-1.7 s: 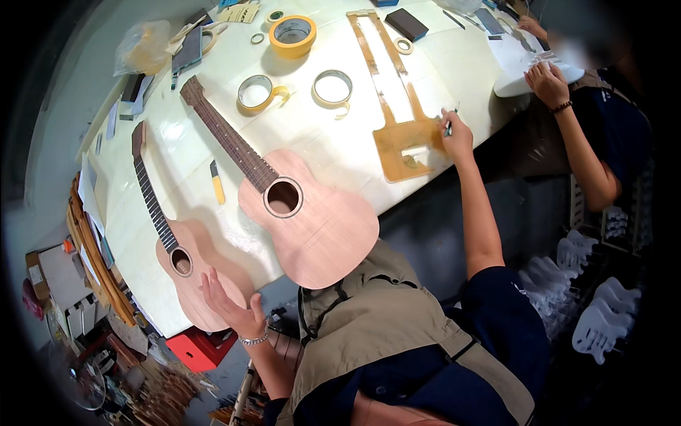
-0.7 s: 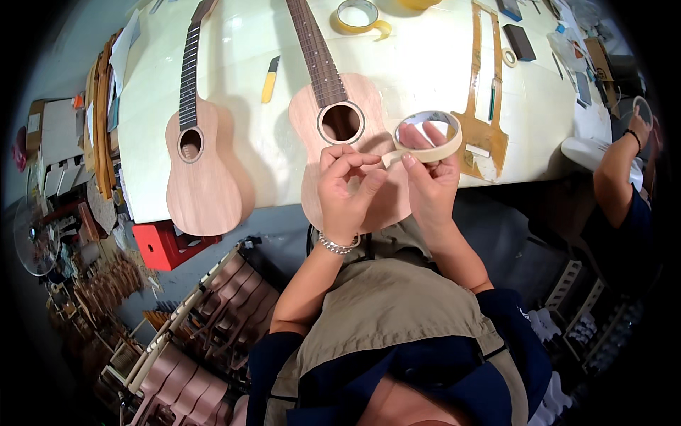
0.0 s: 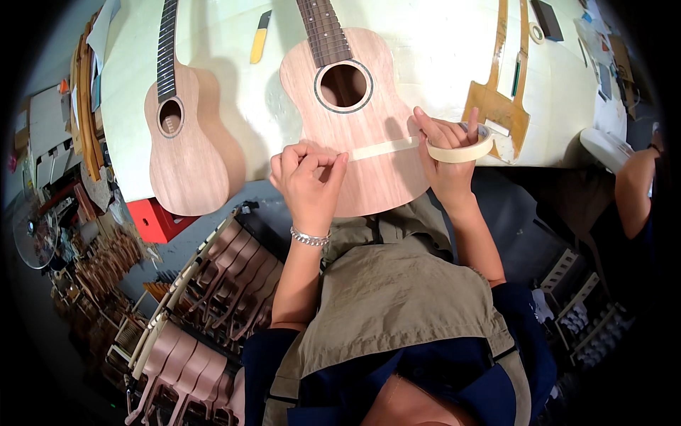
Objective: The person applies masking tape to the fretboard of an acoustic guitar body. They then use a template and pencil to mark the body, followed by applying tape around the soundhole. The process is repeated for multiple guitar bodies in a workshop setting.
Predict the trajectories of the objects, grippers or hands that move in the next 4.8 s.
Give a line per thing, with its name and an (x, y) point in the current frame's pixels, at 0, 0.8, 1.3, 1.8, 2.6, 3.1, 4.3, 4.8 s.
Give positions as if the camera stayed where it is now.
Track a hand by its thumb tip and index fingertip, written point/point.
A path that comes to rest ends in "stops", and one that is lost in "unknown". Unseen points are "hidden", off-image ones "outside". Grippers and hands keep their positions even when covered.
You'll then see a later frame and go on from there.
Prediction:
cream masking tape roll: (460, 143) (455, 140) (448, 139) (417, 237) (204, 180) (247, 166) (256, 159) (253, 159)
yellow-handled blade: (260, 37) (259, 33) (378, 171) (386, 168) hidden hidden (132, 170) (190, 189)
left hand: (344, 159)/(333, 166) (254, 38)/(240, 34) (360, 155)/(355, 154) (377, 153)/(367, 155) (174, 185)/(168, 179) (183, 175)/(177, 176) (142, 159)/(137, 148) (204, 167)/(202, 170)
right hand: (426, 135)/(416, 110) (424, 137)/(410, 116) (418, 135)/(411, 121) (382, 212)/(366, 196) (188, 189)/(185, 163) (228, 158)/(207, 135) (238, 154)/(215, 136) (231, 156)/(212, 142)

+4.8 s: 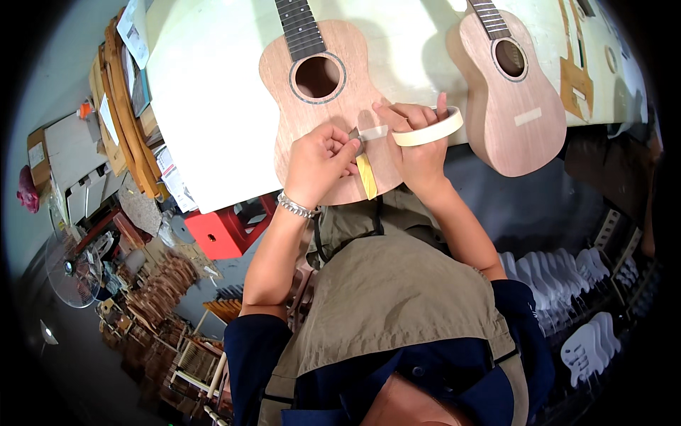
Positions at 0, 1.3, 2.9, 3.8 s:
unfinished wooden guitar with brown fretboard: (510, 58) (358, 2) outside outside
unfinished wooden guitar with dark fretboard: (317, 77) (197, 174) (253, 135) (253, 135)
cream masking tape roll: (428, 127) (554, 13) stops
thin yellow tape roll: hidden hidden (529, 90) (515, 91)
yellow-handled blade: (363, 165) (231, 95) stops
left hand: (358, 142)/(349, 147) (195, 175)/(166, 131) (260, 144)/(259, 142) (295, 148)/(262, 127)
right hand: (392, 127)/(378, 109) outside (500, 84)/(529, 50) (496, 80)/(527, 61)

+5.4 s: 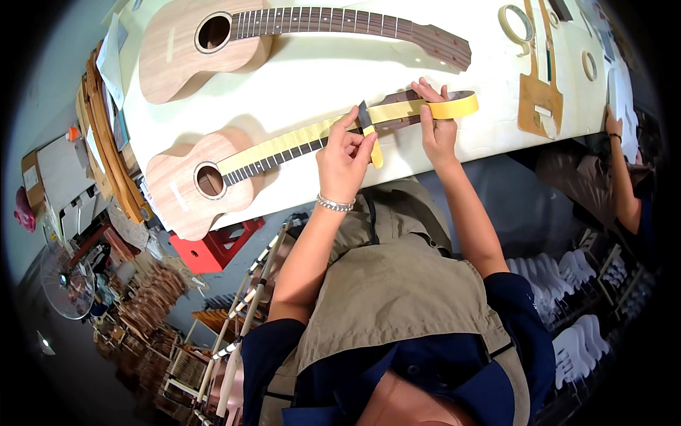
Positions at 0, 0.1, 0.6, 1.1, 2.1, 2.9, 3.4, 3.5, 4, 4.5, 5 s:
thin yellow tape roll: (452, 105) (452, 105) (447, 116) (409, 142) (447, 107) (447, 105) (445, 109) (446, 109) (429, 210) (449, 67) (497, 56)
yellow-handled blade: (370, 135) (370, 135) (348, 152) (344, 160) (344, 160) (344, 160) (372, 139) (373, 137) (368, 138) (314, 78) (314, 78)
left hand: (374, 137)/(354, 111) (373, 136)/(354, 110) (353, 160)/(337, 134) (324, 166)/(322, 166) (229, 173)/(214, 170) (396, 169)/(395, 143) (369, 141)/(352, 116) (370, 139)/(354, 112) (366, 138)/(348, 112) (391, 74)/(382, 63) (234, 31)/(233, 32)
right hand: (424, 105)/(416, 88) (423, 105)/(416, 89) (439, 121)/(452, 99) (454, 137)/(447, 101) (428, 101)/(467, 66) (409, 102)/(446, 69) (406, 105)/(437, 72) (407, 106)/(435, 72) (383, 219)/(381, 208) (422, 72)/(450, 45) (473, 52)/(502, 37)

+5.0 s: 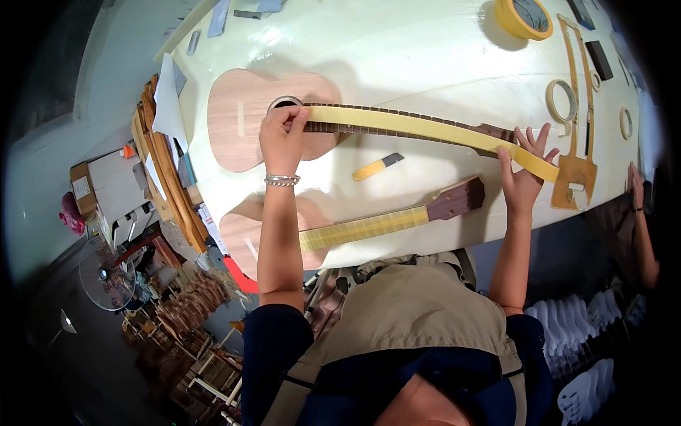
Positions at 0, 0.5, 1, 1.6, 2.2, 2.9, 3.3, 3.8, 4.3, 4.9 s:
thin yellow tape roll: (536, 164) (528, 153) (524, 155) (522, 154) (521, 154) (491, 168) (518, 154) (510, 157) (507, 153) (504, 152)
yellow-handled blade: (378, 166) (378, 166) (378, 166) (381, 166) (457, 148) (433, 160) (417, 169) stops
left hand: (303, 111)/(301, 109) (302, 113)/(274, 88) (341, 138)/(311, 100) (378, 168)/(375, 161) (454, 150)/(448, 119) (447, 167)/(440, 159) (309, 116)/(303, 111) (310, 120)/(305, 113) (326, 142)/(305, 107) (450, 185)/(460, 163)
right hand: (518, 148)/(546, 128) (508, 142)/(548, 127) (501, 140)/(544, 130) (501, 136)/(529, 123) (495, 137)/(512, 120) (482, 175)/(501, 146) (508, 144)/(530, 121) (484, 141)/(494, 129) (479, 135)/(526, 120) (484, 145)/(506, 115)

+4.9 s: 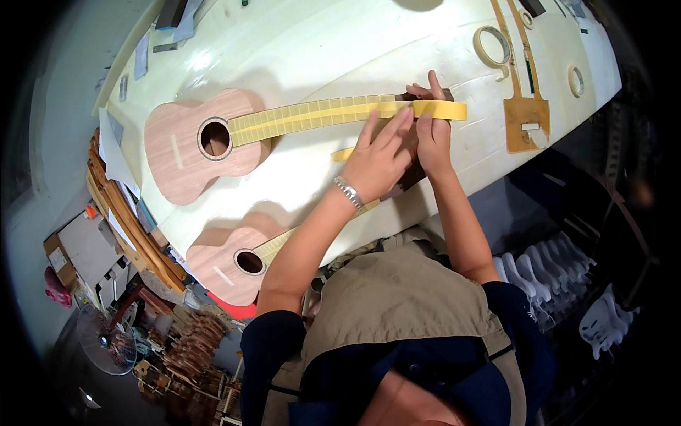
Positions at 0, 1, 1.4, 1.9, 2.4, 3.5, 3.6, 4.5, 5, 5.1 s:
unfinished wooden guitar with brown fretboard: (216, 138) (216, 138) (216, 138) (207, 143) (164, 256) (310, 370) (333, 396) outside (369, 422) (367, 424)
unfinished wooden guitar with dark fretboard: (250, 262) (250, 262) (250, 262) (250, 262) outside (331, 366) (347, 393) outside (363, 420) outside
thin yellow tape roll: (439, 111) (440, 112) (382, 42) (397, 52) stops
yellow-handled blade: (345, 154) (390, 123) (379, 127) (359, 154) stops
left hand: (394, 160)/(398, 135) (389, 128)/(375, 97) (364, 140)/(366, 115) (319, 126)/(307, 106) (89, 272)/(79, 260) (333, 400)/(307, 395) (360, 390)/(344, 390) (399, 414)/(388, 409) (368, 402)/(374, 411) (370, 401)/(375, 410)
right hand: (415, 109)/(432, 73) (418, 115)/(415, 82) (383, 89)/(372, 68) (328, 219)/(319, 222) (521, 315)/(545, 311) outside/(261, 418) outside outside outside outside

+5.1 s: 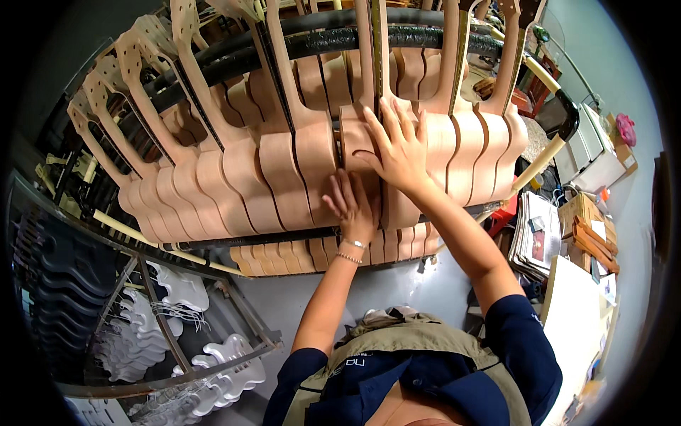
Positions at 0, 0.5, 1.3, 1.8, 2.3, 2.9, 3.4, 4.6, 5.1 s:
unfinished wooden guitar with dark fretboard: (402, 154) (401, 138) hidden hidden hidden hidden hidden hidden hidden
amber slotted guitar template: outside outside outside outside outside outside outside (524, 424) (525, 425)
unfinished wooden guitar with dark fretboard: (278, 160) (278, 160) (426, 363) (563, 372) (554, 354) (562, 364) stops
unfinished wooden guitar with brown fretboard: (315, 152) (312, 147) (474, 337) outside outside outside stops
left hand: (375, 195)/(349, 172) (297, 82)/(291, 86) (511, 379)/(501, 337) (625, 332)/(620, 324) (587, 352)/(579, 357) (527, 393)/(533, 392) (531, 391)/(532, 382) outside/(512, 419) outside/(513, 419)
right hand: (360, 143)/(372, 102) (381, 211)/(381, 188) (459, 375)/(496, 342) (575, 410)/(584, 406) (545, 423)/(541, 422) outside outside outside outside

